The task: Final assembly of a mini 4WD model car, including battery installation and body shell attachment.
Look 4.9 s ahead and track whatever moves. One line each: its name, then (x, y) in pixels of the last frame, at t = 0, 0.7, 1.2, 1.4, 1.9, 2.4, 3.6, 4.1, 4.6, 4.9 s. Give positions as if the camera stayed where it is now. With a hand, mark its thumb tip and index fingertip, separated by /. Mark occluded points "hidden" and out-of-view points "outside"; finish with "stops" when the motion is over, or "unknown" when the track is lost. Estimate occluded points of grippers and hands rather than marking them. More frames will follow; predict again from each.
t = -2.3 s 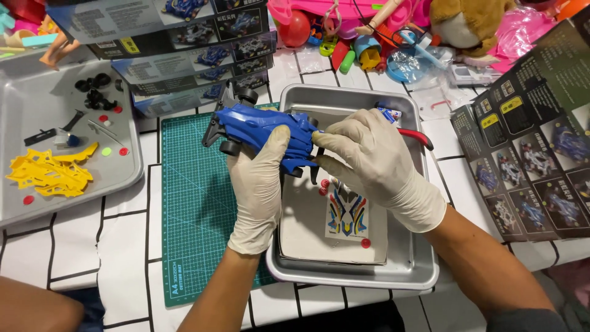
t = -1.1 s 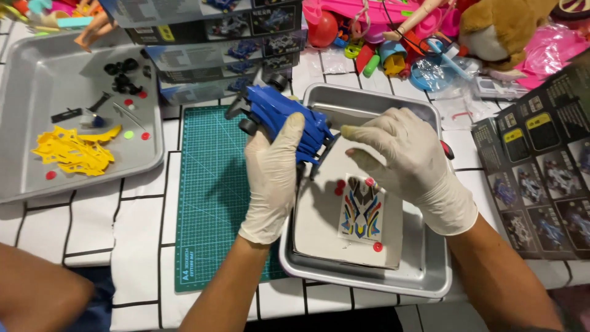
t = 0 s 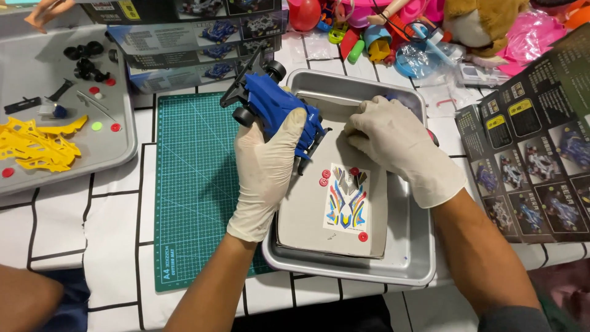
blue mini 4WD model car: (277, 109) (257, 105) (261, 111) (267, 110) (271, 111) (268, 110) (263, 112) (268, 112) (273, 117) (273, 117)
small red guide roller: (326, 173) (328, 175) (337, 139) (342, 122) (330, 122) (332, 118) (332, 119) (337, 124) (344, 116) (343, 117)
left hand: (309, 110)/(279, 91) (285, 103)/(260, 87) (294, 99)/(266, 83) (298, 102)/(274, 86) (300, 105)/(274, 91) (296, 101)/(272, 85) (290, 101)/(275, 89) (295, 110)/(286, 89) (313, 122)/(309, 108) (313, 120)/(313, 105)
right hand: (356, 140)/(354, 133) (329, 170)/(325, 166) (340, 154)/(334, 141) (344, 128)/(343, 117) (338, 123)/(334, 121) (335, 116)/(331, 110) (331, 120)/(329, 110) (332, 130)/(332, 113) (345, 124)/(350, 108) (341, 133)/(347, 105)

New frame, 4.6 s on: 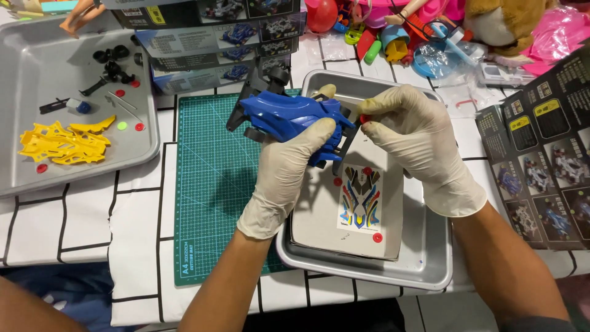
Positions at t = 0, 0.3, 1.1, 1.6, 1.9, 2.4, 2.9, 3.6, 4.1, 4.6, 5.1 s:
blue mini 4WD model car: (291, 118) (291, 118) (295, 115) (293, 116) (294, 117) (288, 115) (286, 115) (308, 122) stops
small red guide roller: (363, 118) (361, 118) (342, 111) (349, 107) (351, 107) (346, 105) (345, 104) (358, 111) stops
left hand: (331, 124)/(327, 110) (331, 121)/(330, 107) (342, 127)/(330, 127) (340, 136)/(335, 131) (351, 128)/(329, 116) (337, 115)/(306, 100) (343, 121)/(324, 106) (346, 140)/(348, 134) (345, 136)/(335, 104) (346, 134)/(340, 104) (346, 136)/(341, 110)
right hand: (363, 126)/(368, 110) (358, 134)/(365, 107) (368, 140)/(369, 133) (358, 123)/(354, 121) (359, 117)/(357, 117) (355, 119)/(350, 119) (356, 120)/(354, 119) (376, 99)/(374, 98) (376, 104)/(373, 108) (363, 106)/(369, 110) (363, 109)/(365, 109)

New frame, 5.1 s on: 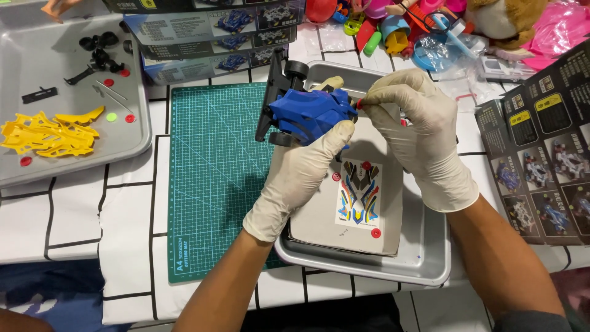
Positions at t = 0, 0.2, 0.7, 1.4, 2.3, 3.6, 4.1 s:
blue mini 4WD model car: (308, 113) (307, 112) (311, 113) (311, 113) (316, 117) stops
left hand: (348, 126)/(342, 99) (349, 124)/(344, 99) (350, 127)/(351, 106) (350, 127)/(355, 109) (354, 131)/(357, 111) (358, 131)/(361, 109) (362, 129)/(372, 155)
right hand: (365, 99)/(368, 99) (368, 96)/(368, 98) (364, 97)/(366, 97) (364, 94)/(368, 93) (367, 96)/(370, 92) (371, 94)/(372, 91) (370, 102)/(379, 87)

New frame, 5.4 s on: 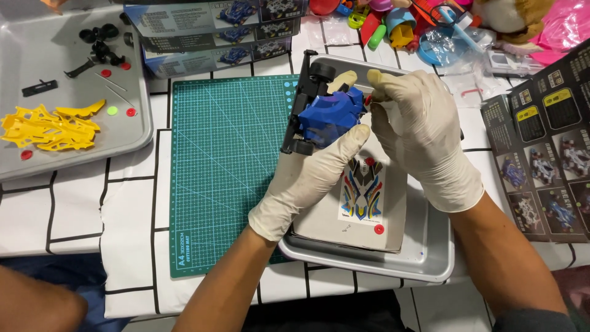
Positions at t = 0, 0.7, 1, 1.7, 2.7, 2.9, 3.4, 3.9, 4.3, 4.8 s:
blue mini 4WD model car: (328, 114) (329, 114) (328, 114) (271, 96) (289, 99) (291, 99) (294, 102) (301, 108) (303, 108) (291, 104)
small red guide roller: (368, 100) (371, 102) (369, 100) (326, 69) (340, 76) (342, 76) (346, 63) (352, 57) (358, 55) (349, 48)
small red guide roller: hidden hidden hidden hidden (344, 140) (342, 141) (349, 130) (354, 127) stops
left hand: (365, 131)/(371, 108) (368, 129)/(382, 162) (365, 128)/(365, 101) (311, 90)/(288, 73) (331, 99)/(299, 66) (334, 101)/(304, 67) (335, 108)/(335, 90) (347, 106)/(313, 59) (348, 110)/(334, 89) (282, 119)/(328, 101)
right hand: (379, 94)/(376, 78) (381, 92)/(378, 78) (381, 92)/(379, 81) (340, 168)/(332, 156) (347, 142)/(349, 131) (345, 143)/(349, 130) (350, 131)/(350, 123) (358, 127)/(357, 119) (361, 125)/(359, 115) (359, 128)/(358, 114)

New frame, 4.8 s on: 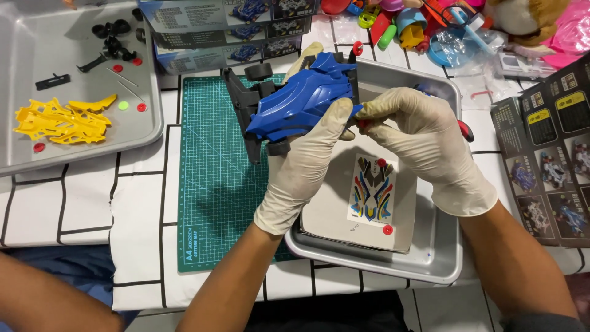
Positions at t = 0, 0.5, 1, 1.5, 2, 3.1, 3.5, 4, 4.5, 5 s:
blue mini 4WD model car: (299, 102) (290, 101) (270, 93) (267, 92) (306, 104) (310, 105) stops
small red guide roller: (358, 48) (349, 47) (307, 41) (304, 44) (347, 63) stops
small red guide roller: (361, 123) (354, 119) (325, 107) (325, 107) (354, 128) (357, 127) (360, 129) (357, 128) (354, 129) hidden
left hand: (289, 117)/(336, 101) (337, 98)/(323, 79) (308, 86)/(297, 77) (306, 84)/(303, 94) (353, 111)/(313, 69) (351, 108)/(315, 67) (355, 112)/(336, 83) (351, 110)/(329, 78) (347, 108)/(338, 85) (353, 112)/(330, 87)
right hand: (367, 128)/(366, 114) (361, 128)/(365, 96) (326, 162)/(304, 157) (355, 139)/(348, 126) (378, 118)/(377, 114) (369, 120)/(372, 112) (370, 120)/(375, 110) (369, 119)/(371, 111) (369, 121)/(362, 111) (373, 120)/(365, 113)

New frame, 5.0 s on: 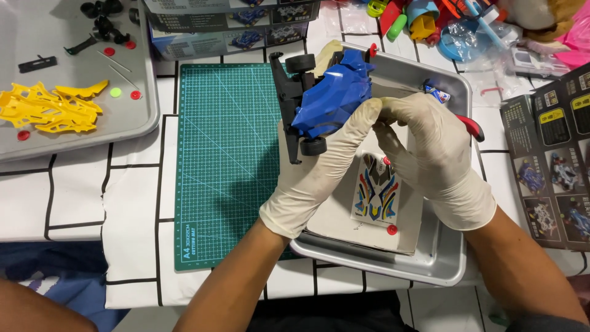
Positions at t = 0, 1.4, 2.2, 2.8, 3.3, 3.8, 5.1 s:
blue mini 4WD model car: (330, 97) (331, 99) (334, 100) (330, 98) (329, 93) (319, 92) (313, 85)
small red guide roller: (372, 50) (374, 55) (376, 56) (373, 53) (375, 59) (371, 55) (359, 48)
small red guide roller: hidden hidden hidden hidden hidden (371, 125) (369, 112)
left hand: (374, 105)/(347, 77) (374, 102)/(352, 77) (376, 106)/(362, 76) (376, 105)/(348, 64) (369, 119)/(374, 97) (367, 104)/(353, 76) (355, 92)/(342, 78)
right hand: (388, 114)/(383, 106) (385, 120)/(383, 108) (384, 118)/(385, 104) (389, 118)/(384, 99) (382, 123)/(381, 118) (389, 123)/(386, 102) (390, 155)/(394, 134)

